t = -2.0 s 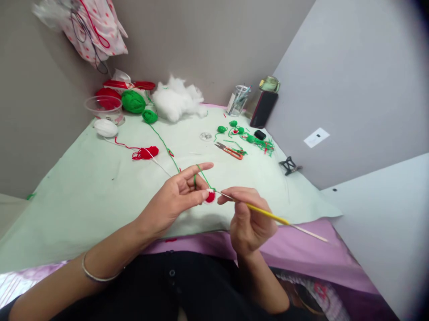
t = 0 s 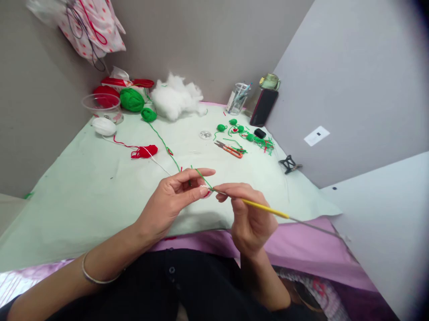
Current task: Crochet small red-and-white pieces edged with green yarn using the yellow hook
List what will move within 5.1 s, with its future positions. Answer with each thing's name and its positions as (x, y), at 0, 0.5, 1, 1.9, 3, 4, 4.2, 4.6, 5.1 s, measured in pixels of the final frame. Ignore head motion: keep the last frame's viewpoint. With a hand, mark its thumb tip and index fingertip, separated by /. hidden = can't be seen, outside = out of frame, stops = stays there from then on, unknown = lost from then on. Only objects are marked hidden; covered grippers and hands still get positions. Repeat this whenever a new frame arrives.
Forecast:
yellow crochet hook: (264, 208) (259, 206) (263, 200) (261, 228) (253, 206) (254, 184) (267, 196) (252, 226) (262, 191)
red-and-white crochet piece: (207, 192) (212, 193) (219, 208) (211, 196) (212, 194) (208, 196) (208, 196) (208, 191) (220, 203)
left hand: (212, 187)/(215, 173) (207, 174)/(222, 170) (209, 184)/(226, 178) (212, 192)/(215, 173) (216, 192)/(219, 173) (211, 192)/(216, 176) (212, 192)/(216, 176) (216, 195)/(215, 169) (215, 195)/(222, 178)
right hand: (234, 198)/(225, 192) (235, 197)/(225, 193) (244, 199)/(237, 199) (229, 208)/(223, 199) (226, 193)/(218, 189) (241, 184)/(228, 187) (241, 193)/(229, 190) (223, 204)/(215, 197) (243, 192)/(233, 193)

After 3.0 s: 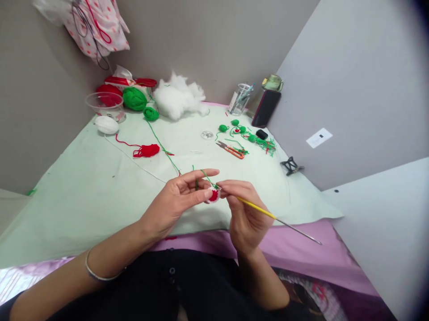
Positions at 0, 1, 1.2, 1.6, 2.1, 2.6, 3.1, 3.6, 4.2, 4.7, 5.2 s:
yellow crochet hook: (255, 207) (257, 185) (270, 197) (254, 227) (265, 192) (270, 215) (275, 222) (261, 251) (229, 241) (250, 208) (253, 200)
red-and-white crochet piece: (214, 194) (210, 196) (211, 196) (211, 191) (222, 203) (215, 198) (214, 208) (207, 200) (213, 201) (213, 196) (209, 193)
left hand: (218, 192)/(221, 173) (214, 192)/(219, 176) (214, 192)/(218, 176) (218, 196)/(218, 169) (217, 195)/(225, 178) (212, 190)/(219, 175) (211, 189)/(221, 177) (208, 189)/(212, 174) (217, 195)/(220, 175) (216, 192)/(217, 172) (212, 187)/(218, 174)
right hand: (228, 193)/(221, 189) (243, 185)/(231, 187) (244, 193)/(232, 191) (226, 205)/(218, 197) (246, 192)/(235, 193) (242, 205)/(230, 200) (246, 215)/(235, 209) (220, 216)/(214, 206) (217, 208)/(206, 202) (220, 195)/(213, 188) (230, 190)/(221, 184)

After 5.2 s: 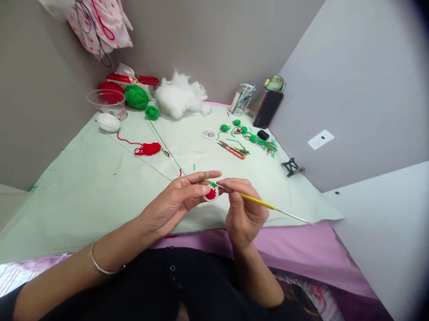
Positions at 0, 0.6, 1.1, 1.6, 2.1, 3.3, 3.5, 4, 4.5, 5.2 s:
yellow crochet hook: (255, 200) (257, 194) (271, 199) (225, 235) (253, 202) (268, 204) (268, 205) (273, 207) (238, 216) (260, 182)
small green yarn ball: (152, 112) (152, 112) (152, 112) (152, 112) (152, 112) (152, 112) (152, 112) (149, 116) (143, 119) (143, 119)
left hand: (215, 186)/(221, 174) (219, 195)/(222, 173) (214, 192)/(219, 176) (216, 187)/(218, 170) (217, 188)/(216, 167) (213, 189)/(218, 173) (214, 190)/(218, 173) (213, 185)/(216, 169) (216, 185)/(219, 175) (214, 190)/(220, 175)
right hand: (232, 190)/(224, 184) (233, 188)/(226, 186) (244, 195)/(232, 194) (217, 203)/(208, 196) (222, 193)/(215, 186) (241, 197)/(230, 190) (241, 198)/(230, 191) (242, 196)/(230, 189) (220, 195)/(215, 186) (246, 182)/(235, 184)

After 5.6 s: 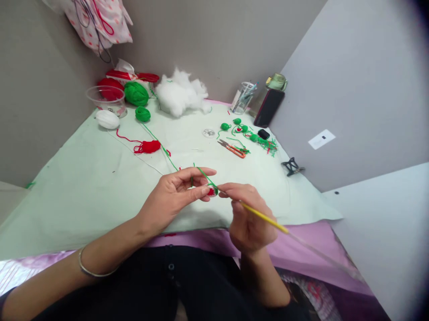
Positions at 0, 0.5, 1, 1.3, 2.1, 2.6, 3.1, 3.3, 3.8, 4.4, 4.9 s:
yellow crochet hook: (263, 217) (264, 193) (265, 195) (256, 191) (263, 205) (253, 193) (256, 186) (247, 185) (217, 182) (199, 163) (213, 166)
red-and-white crochet piece: (212, 191) (213, 191) (205, 184) (213, 189) (208, 191) (213, 193) (206, 190) (207, 189) (185, 179) (172, 167) (186, 167)
orange thread snips: (233, 149) (233, 149) (233, 149) (233, 149) (233, 149) (233, 149) (233, 149) (233, 149) (233, 149) (225, 140) (217, 163)
left hand: (215, 188)/(218, 174) (214, 184)/(217, 167) (212, 180)/(215, 171) (215, 186)/(219, 172) (213, 187)/(215, 167) (215, 185)/(218, 168) (211, 180)/(214, 168) (214, 187)/(215, 168) (196, 168)/(190, 171) (180, 150)/(177, 157) (192, 153)/(186, 160)
right hand: (233, 201)/(222, 193) (243, 187)/(231, 186) (237, 187)/(228, 181) (231, 184)/(223, 181) (231, 196)/(220, 188) (235, 187)/(224, 184) (240, 182)/(230, 180) (227, 181)/(219, 176) (206, 171)/(198, 164) (229, 140)/(222, 142) (205, 155)/(196, 161)

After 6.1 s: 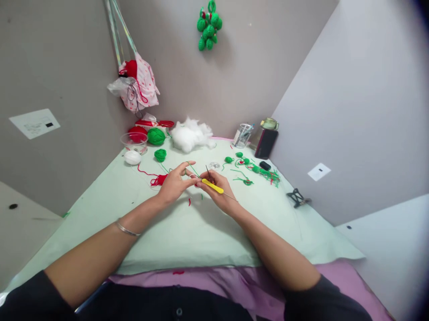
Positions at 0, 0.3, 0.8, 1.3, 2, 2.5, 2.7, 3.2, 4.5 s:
yellow crochet hook: (212, 186) (212, 186) (216, 189) (207, 201) (211, 192) (212, 191) (214, 194) (214, 196) (221, 196)
red-and-white crochet piece: (198, 182) (199, 184) (200, 194) (198, 193) (199, 192) (196, 189) (197, 191) (198, 193) (201, 182)
orange thread snips: (210, 177) (209, 180) (215, 179) (218, 179) (216, 179) (213, 187) (212, 190) (212, 192) (219, 180)
left hand: (201, 180)/(197, 164) (201, 180)/(198, 167) (205, 188)/(207, 176) (205, 188)/(204, 175) (205, 186)/(200, 185) (201, 185)/(195, 183) (201, 188)/(196, 185) (202, 189)/(196, 186) (195, 183)/(198, 180)
right hand: (196, 182)/(200, 182) (199, 186)/(196, 182) (203, 180)/(200, 184) (205, 179)/(207, 185) (205, 182)/(206, 184) (212, 179)/(213, 195) (208, 186)/(211, 199) (208, 186)/(206, 201) (205, 183)/(206, 183)

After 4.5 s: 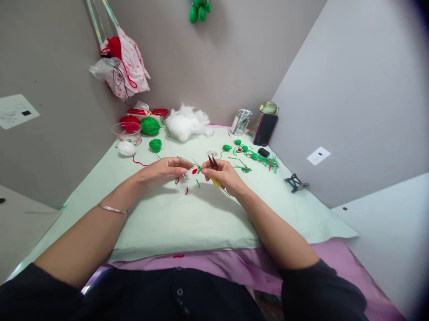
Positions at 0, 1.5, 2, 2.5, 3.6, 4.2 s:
yellow crochet hook: (217, 183) (212, 185) (215, 186) (215, 184) (186, 187) (176, 188)
left hand: (190, 171)/(194, 168) (198, 174)/(199, 164) (191, 166)/(184, 176) (194, 165)/(186, 169) (199, 168)/(194, 173) (196, 168)/(186, 172)

